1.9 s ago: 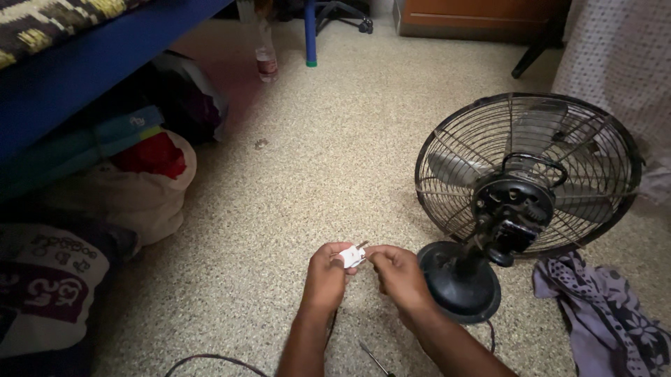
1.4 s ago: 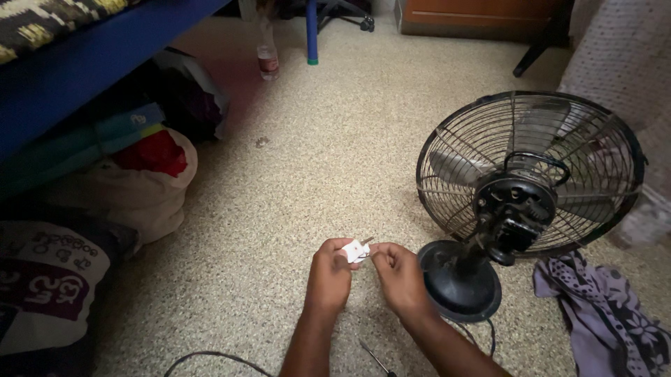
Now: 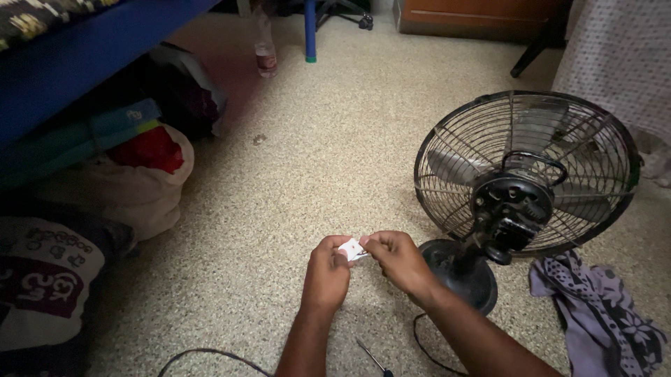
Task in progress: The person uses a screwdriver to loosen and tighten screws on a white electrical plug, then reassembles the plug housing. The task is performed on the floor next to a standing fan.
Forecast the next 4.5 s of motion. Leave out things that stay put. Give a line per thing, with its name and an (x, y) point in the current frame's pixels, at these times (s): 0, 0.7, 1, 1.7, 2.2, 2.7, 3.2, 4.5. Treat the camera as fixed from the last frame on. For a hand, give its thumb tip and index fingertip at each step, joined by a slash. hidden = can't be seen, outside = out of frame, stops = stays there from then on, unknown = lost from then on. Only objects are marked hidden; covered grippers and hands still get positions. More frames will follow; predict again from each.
left hand: (340, 251)/(349, 242) (340, 251)/(349, 241) (339, 250)/(349, 240) (356, 252)/(354, 246) (348, 245)/(354, 241) (349, 247)/(355, 243) (352, 247)/(355, 242) (356, 251)/(352, 244)
right hand: (364, 242)/(362, 255) (370, 250)/(369, 252) (375, 251)/(369, 251) (376, 248)/(372, 250) (375, 247)/(372, 252) (375, 246)/(369, 250) (375, 248)/(367, 256) (369, 243)/(367, 246)

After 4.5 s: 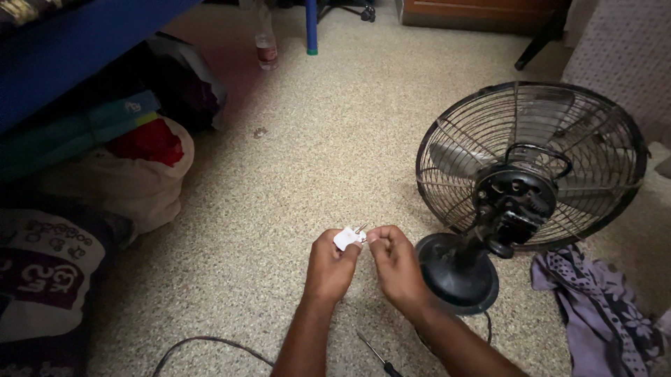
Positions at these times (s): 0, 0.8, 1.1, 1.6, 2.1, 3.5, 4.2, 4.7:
white plug body: (347, 238) (343, 238) (345, 239) (349, 243) (350, 243) (370, 249) (362, 241) (360, 231)
left hand: (358, 244)/(354, 237) (353, 243)/(353, 243) (353, 246)/(355, 244) (358, 250)/(356, 247) (359, 253)/(356, 245) (368, 245)/(374, 244) (364, 241)/(367, 235) (358, 232)/(361, 230)
right hand: (371, 236)/(369, 239) (364, 240)/(363, 249) (368, 240)/(362, 247) (368, 238)/(361, 241) (369, 239)/(363, 243) (380, 242)/(373, 245) (374, 233)/(369, 238) (373, 225)/(365, 222)

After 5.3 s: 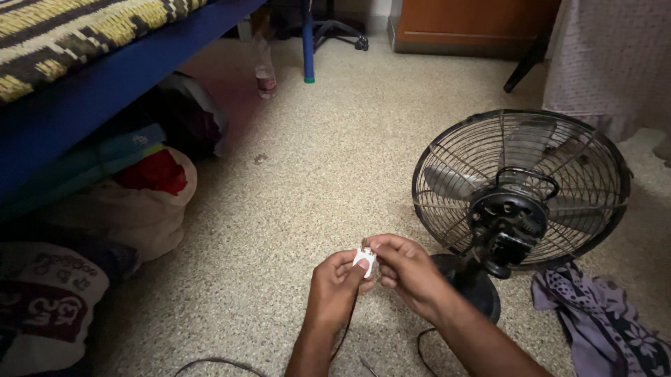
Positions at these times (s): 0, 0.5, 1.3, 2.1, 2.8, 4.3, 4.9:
white plug body: (364, 260) (355, 257) (364, 265) (346, 260) (332, 255) (360, 262) (357, 261)
white plug cover: hidden hidden hidden hidden (362, 263) (360, 313) (360, 313)
left hand: (364, 261)/(364, 253) (356, 256)/(349, 237) (369, 265)/(360, 240) (344, 256)/(342, 245) (321, 248)/(331, 244) (353, 263)/(360, 249) (356, 263)/(359, 252)
right hand: (375, 245)/(364, 245) (364, 257)/(362, 241) (373, 246)/(367, 248) (345, 281)/(360, 258) (360, 280)/(375, 271) (371, 258)/(368, 257) (363, 254)/(359, 249)

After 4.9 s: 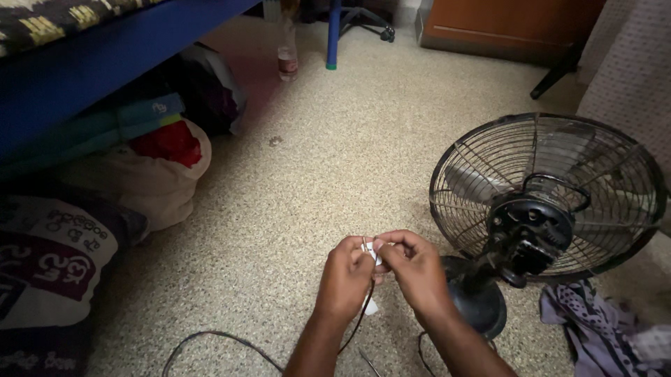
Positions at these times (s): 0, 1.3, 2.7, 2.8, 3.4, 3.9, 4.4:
white plug body: (371, 252) (373, 255) (362, 251) (365, 252) (368, 255) (374, 263) (374, 267)
black power cord: (363, 313) (362, 315) (359, 311) (360, 311) (362, 314) (360, 319) (356, 329)
left hand: (370, 254)/(374, 244) (361, 248)/(375, 241) (357, 243)/(361, 236) (359, 243)/(363, 235) (364, 250)/(367, 242) (369, 254)/(376, 248) (369, 257)/(370, 248)
right hand: (379, 246)/(375, 241) (378, 244)/(374, 243) (387, 262)/(388, 253) (378, 263)/(378, 255) (379, 260)/(376, 250) (380, 260)/(378, 255) (383, 259)/(380, 254)

